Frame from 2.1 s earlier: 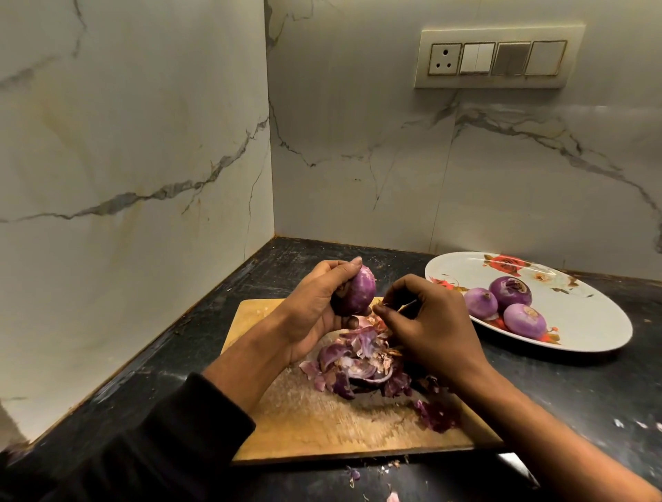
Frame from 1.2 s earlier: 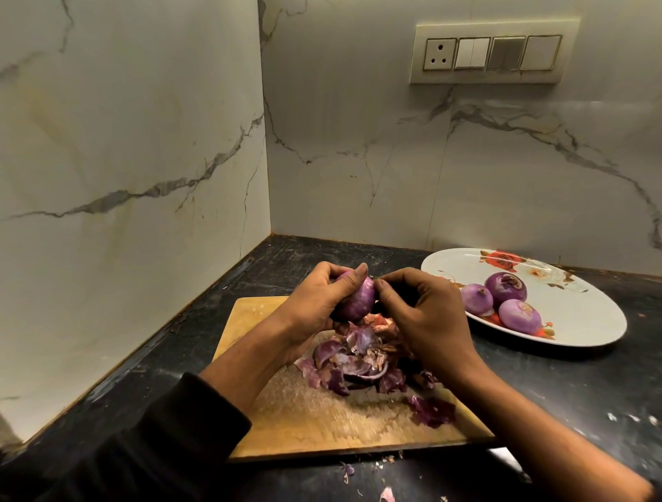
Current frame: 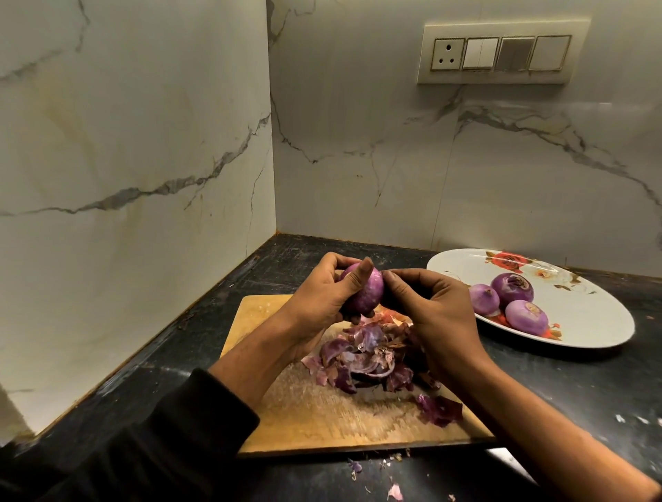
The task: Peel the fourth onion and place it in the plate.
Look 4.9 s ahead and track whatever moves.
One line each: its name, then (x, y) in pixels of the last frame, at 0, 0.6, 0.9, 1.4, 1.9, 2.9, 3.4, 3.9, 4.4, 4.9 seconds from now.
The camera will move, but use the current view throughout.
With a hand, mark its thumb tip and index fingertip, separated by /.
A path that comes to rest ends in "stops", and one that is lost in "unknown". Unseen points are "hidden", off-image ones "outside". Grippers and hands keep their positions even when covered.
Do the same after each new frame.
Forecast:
red onion: (363, 289) (364, 282) (369, 285) (370, 285) (377, 288) (362, 288) (367, 288) (358, 276) (355, 272) (364, 284)
left hand: (368, 264)/(363, 268) (356, 256)/(373, 261) (360, 256)/(379, 263) (388, 284)/(375, 263) (365, 262)/(389, 262) (359, 253)/(376, 269) (366, 260)/(380, 264) (350, 251)/(365, 247) (341, 241)/(360, 264) (355, 251)/(378, 281)
right hand: (388, 281)/(383, 270) (378, 300)/(377, 271) (385, 296)/(385, 278) (390, 291)/(389, 276) (407, 296)/(391, 275) (380, 285)/(382, 276) (385, 287)/(381, 284) (391, 287)/(388, 277) (383, 281)/(384, 284) (391, 281)/(387, 259)

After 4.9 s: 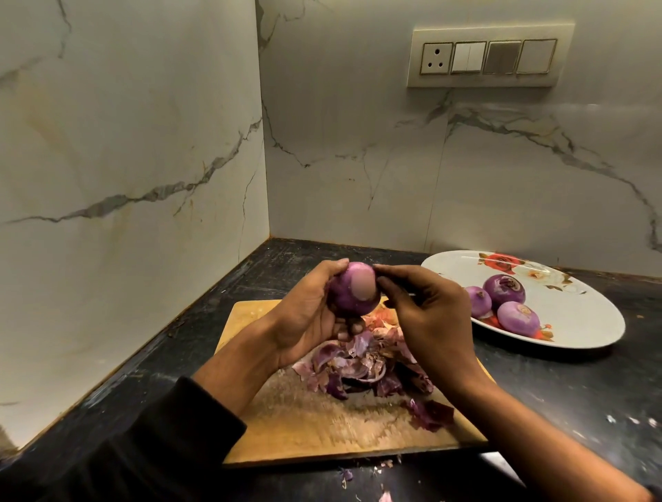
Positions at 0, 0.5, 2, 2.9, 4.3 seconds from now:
red onion: (355, 289) (354, 291) (354, 300) (357, 307) (354, 311)
left hand: (345, 256)/(369, 285) (352, 256)/(365, 283) (354, 261)/(363, 289) (357, 264)/(370, 295) (358, 265)/(376, 310)
right hand: (381, 285)/(377, 263) (376, 288)/(371, 269) (373, 291)/(370, 280) (375, 291)/(372, 287) (370, 294)/(367, 287)

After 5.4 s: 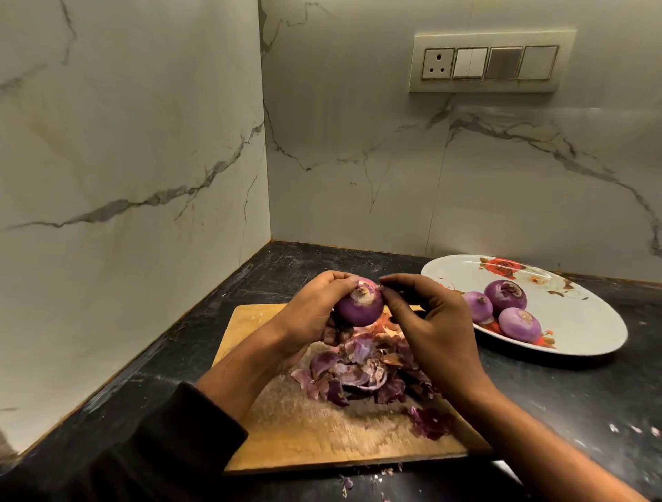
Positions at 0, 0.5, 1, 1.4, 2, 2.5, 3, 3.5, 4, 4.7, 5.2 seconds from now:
red onion: (360, 302) (356, 307) (359, 311) (356, 305) (359, 307) (355, 305) (357, 307) (339, 286) (344, 286) (363, 295) (364, 298)
left hand: (352, 277)/(360, 288) (356, 277)/(369, 286) (360, 281)/(369, 286) (355, 272)/(365, 277) (355, 276)/(370, 286) (350, 271)/(368, 289) (354, 272)/(363, 295) (332, 260)/(350, 282) (334, 259)/(346, 275) (360, 279)/(364, 280) (355, 281)/(374, 274)
right hand: (384, 295)/(380, 281) (368, 309)/(369, 296) (371, 311)/(370, 304) (369, 302)/(367, 292) (373, 309)/(369, 304) (367, 305)/(364, 288) (375, 306)/(369, 303) (371, 310)/(367, 305) (365, 309)/(363, 290) (381, 296)/(382, 291) (387, 310)/(380, 296)

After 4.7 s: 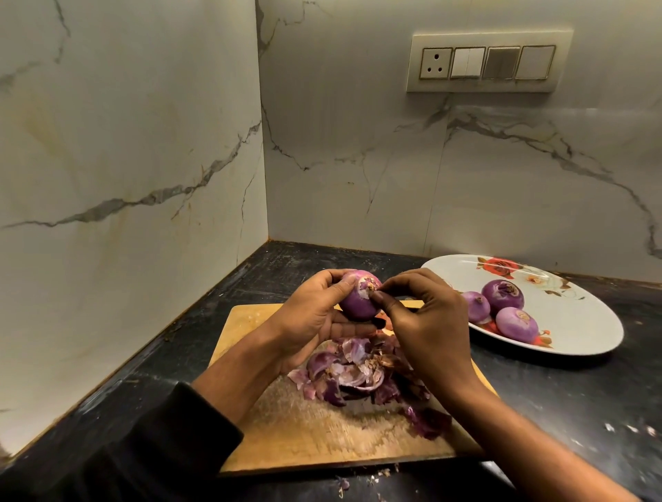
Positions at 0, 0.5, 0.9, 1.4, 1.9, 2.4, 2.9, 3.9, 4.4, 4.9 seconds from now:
red onion: (360, 295) (361, 298) (355, 294) (355, 297) (344, 279) (358, 288) (357, 285) (358, 292) (363, 287) (349, 282)
left hand: (357, 280)/(362, 280) (353, 281)/(371, 274) (347, 278)/(366, 273) (343, 274)/(364, 277) (328, 260)/(346, 264) (352, 280)/(362, 269) (357, 288)/(357, 262) (361, 291)/(368, 267) (351, 275)/(367, 268) (344, 273)/(349, 262)
right hand: (378, 296)/(379, 291) (385, 310)/(377, 296) (371, 302)/(373, 288) (378, 304)/(375, 295) (374, 302)/(373, 297) (373, 295)/(376, 281) (373, 294)/(377, 285) (373, 303)/(374, 293) (387, 294)/(382, 289) (371, 301)/(372, 293)

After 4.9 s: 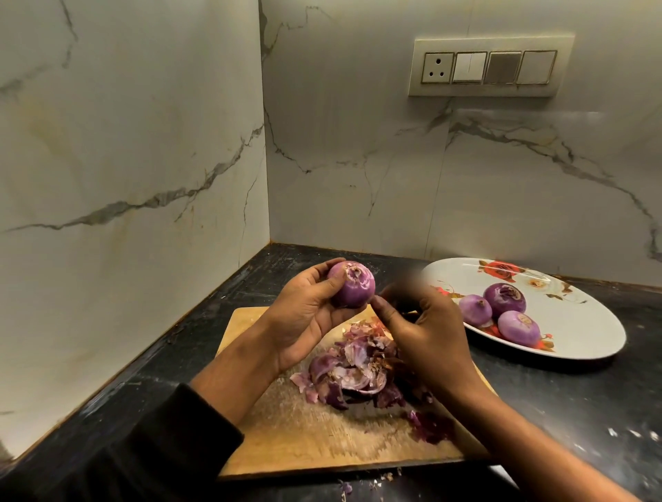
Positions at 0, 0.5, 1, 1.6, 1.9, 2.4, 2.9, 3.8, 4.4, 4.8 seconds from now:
red onion: (352, 285) (356, 285) (363, 288) (363, 293) (361, 288) (362, 292) (364, 292) (357, 287) (345, 277) (357, 280)
left hand: (346, 276)/(352, 265) (357, 286)/(356, 264) (355, 280)/(366, 264) (357, 281)/(373, 264) (356, 284)/(365, 263) (362, 291)/(367, 267) (355, 279)/(369, 267) (336, 261)/(363, 277) (340, 271)/(350, 264) (365, 298)/(351, 261)
right hand: (374, 304)/(375, 296) (374, 299)/(377, 280) (377, 299)/(382, 286) (385, 307)/(379, 298) (374, 299)/(379, 286) (378, 301)/(377, 292) (381, 303)/(378, 292) (397, 286)/(394, 284) (374, 309)/(377, 303) (375, 295)/(380, 277)

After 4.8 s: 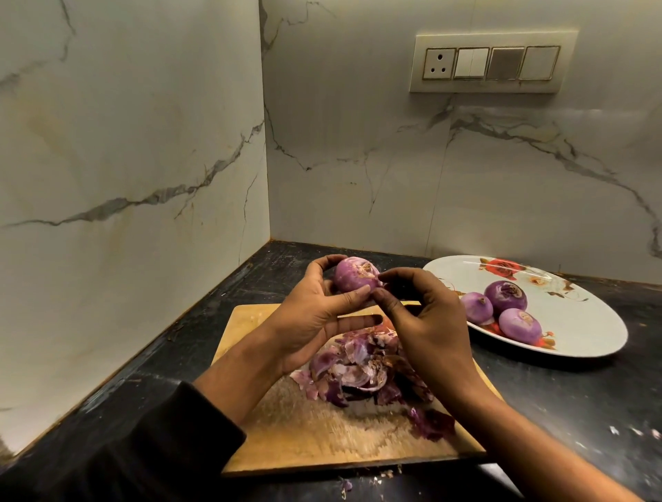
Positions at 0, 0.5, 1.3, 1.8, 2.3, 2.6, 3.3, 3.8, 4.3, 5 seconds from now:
red onion: (357, 277) (364, 279) (367, 286) (366, 286) (365, 288) (366, 292) (361, 289) stops
left hand: (365, 295)/(351, 258) (358, 281)/(363, 258) (370, 307)/(376, 264) (369, 307)/(374, 264) (367, 308)/(373, 267) (368, 313)/(374, 271) (371, 322)/(360, 268) (375, 323)/(360, 269) stops
right hand: (376, 292)/(380, 274) (386, 289)/(388, 273) (389, 291)/(392, 279) (387, 291)/(389, 280) (380, 296)/(385, 284) (383, 301)/(383, 296) (378, 294)/(383, 286) (385, 295)/(382, 298) (378, 288)/(381, 280) (376, 297)/(377, 290)

